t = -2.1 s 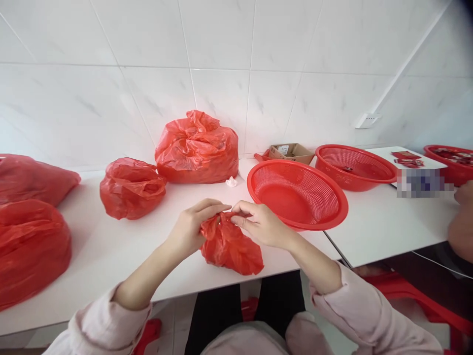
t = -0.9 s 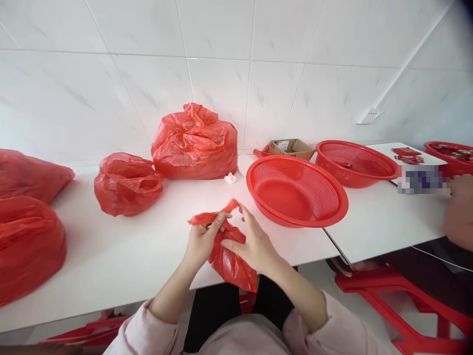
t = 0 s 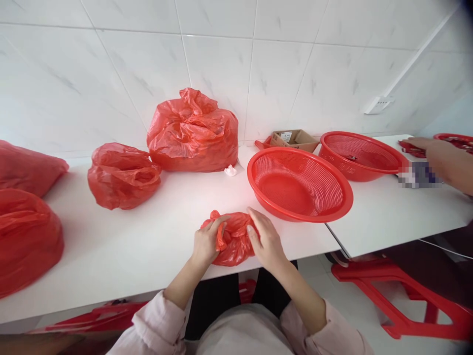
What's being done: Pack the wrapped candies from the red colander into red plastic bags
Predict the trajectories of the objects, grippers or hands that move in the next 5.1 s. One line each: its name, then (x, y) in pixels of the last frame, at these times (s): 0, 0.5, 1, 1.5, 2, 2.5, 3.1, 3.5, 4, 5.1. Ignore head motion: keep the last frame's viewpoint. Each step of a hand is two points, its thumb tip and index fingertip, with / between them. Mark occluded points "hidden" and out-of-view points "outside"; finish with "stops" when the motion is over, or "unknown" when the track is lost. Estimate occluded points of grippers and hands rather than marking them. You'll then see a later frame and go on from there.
small filled red plastic bag: (233, 240) (233, 243) (232, 242) (234, 235) (226, 235) (228, 235) (216, 250) (222, 251) (218, 243) (223, 238)
left hand: (221, 230)/(228, 219) (223, 230)/(233, 221) (225, 230)/(233, 221) (233, 216)/(244, 211) (222, 204)/(232, 202) (212, 218)/(218, 208) (181, 232)/(187, 238) (217, 210)/(216, 218) (210, 205)/(207, 215) (214, 224)/(213, 223)
right hand: (249, 229)/(244, 212) (240, 233)/(237, 220) (238, 234)/(236, 221) (227, 234)/(224, 223) (225, 222)/(219, 214) (240, 197)/(236, 206) (236, 199)/(239, 208) (180, 178)/(195, 176) (201, 192)/(200, 189) (219, 221)/(215, 219)

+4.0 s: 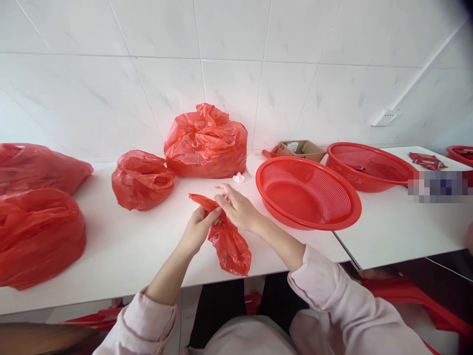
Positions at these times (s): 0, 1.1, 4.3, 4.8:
left hand: (223, 207)/(220, 217) (225, 225)/(225, 225) unknown
right hand: (215, 195)/(213, 193) (230, 223)/(227, 222) (231, 257)/(226, 257) (233, 256)/(226, 255)

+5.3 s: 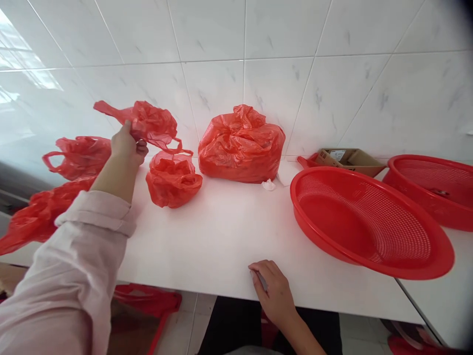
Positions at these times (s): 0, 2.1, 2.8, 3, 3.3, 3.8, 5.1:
thin red plastic bag with handles: hidden (236, 214) (250, 236) (261, 252) (259, 256) (265, 267) (276, 263)
red plastic colander: (434, 190) hidden (349, 206) stops

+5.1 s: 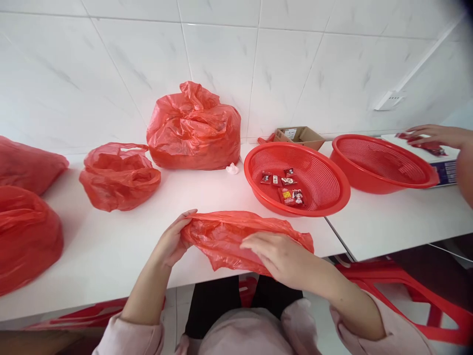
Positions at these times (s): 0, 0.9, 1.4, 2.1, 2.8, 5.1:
thin red plastic bag with handles: (236, 242) (245, 244) (247, 246) (238, 240) (235, 238) (217, 245)
red and yellow candy packet: (292, 196) (287, 197) (252, 214) (230, 234) stops
bunch of small red wrapped candies: (273, 179) (273, 179) (273, 179) (268, 178) (266, 176) (204, 241)
left hand: (196, 218)/(196, 211) (211, 234)/(211, 214) (220, 235)/(215, 210) (201, 234)/(199, 209) (199, 233)/(186, 211) (176, 230)/(172, 234)
right hand: (261, 249)/(241, 250) (294, 209)/(281, 187) (255, 225)/(242, 194) (270, 180)/(266, 169) (272, 172)/(268, 177) (286, 179)/(285, 173)

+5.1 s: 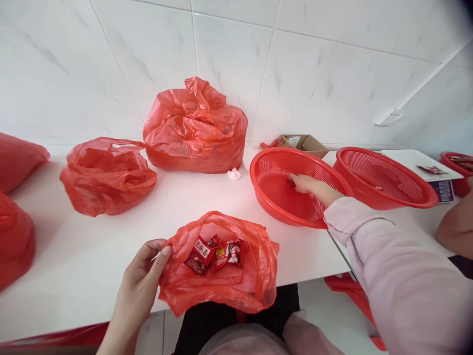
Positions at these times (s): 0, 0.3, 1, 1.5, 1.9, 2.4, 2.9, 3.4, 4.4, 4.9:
thin red plastic bag with handles: (220, 266) (220, 262) (217, 264) (220, 269) (222, 266) (225, 263) (213, 235) (210, 278) (239, 262) (230, 276)
red and yellow candy packet: (228, 253) (228, 253) (228, 253) (228, 253) (232, 265) hidden hidden hidden hidden hidden
small red wrapped candy: (292, 182) (282, 179) hidden hidden hidden hidden hidden hidden hidden hidden
left hand: (173, 246)/(168, 248) (174, 243)/(170, 245) (174, 246)/(167, 248) (165, 258)/(162, 239) (142, 272)/(136, 270) (157, 171)/(139, 203) (212, 173)/(214, 121) (235, 196)/(229, 211) (246, 229)/(238, 224) (225, 224)/(236, 217)
right hand: (289, 188)/(288, 182) (277, 187)/(275, 183) (289, 248)/(279, 230) (278, 248)/(270, 231) (284, 245)/(274, 228) (300, 173)/(292, 169) (258, 174)/(265, 164) (216, 193)/(213, 188) (270, 212)/(247, 194) (242, 228)/(230, 225)

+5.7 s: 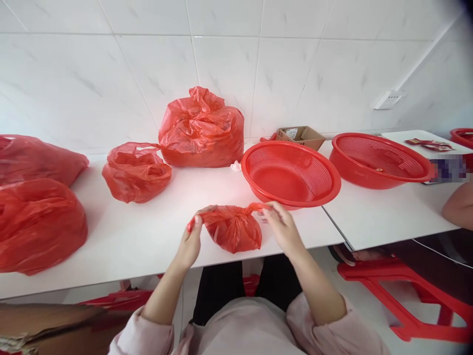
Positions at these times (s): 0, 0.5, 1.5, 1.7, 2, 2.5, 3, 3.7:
thin red plastic bag with handles: (233, 229) (233, 235) (238, 237) (240, 241) (242, 245) (257, 260) (243, 246) (234, 238)
left hand: (200, 214)/(215, 213) (205, 216)/(206, 229) (220, 225)/(226, 226) (207, 223)/(211, 230) (197, 235)/(193, 254) (256, 243)/(255, 248) (233, 215)/(241, 226) (229, 231)/(234, 223)
right hand: (262, 208)/(259, 212) (261, 213)/(256, 211) (256, 220)/(251, 223) (274, 214)/(278, 226) (279, 217)/(286, 225) (232, 217)/(235, 216) (247, 205)/(250, 200) (241, 224)/(235, 219)

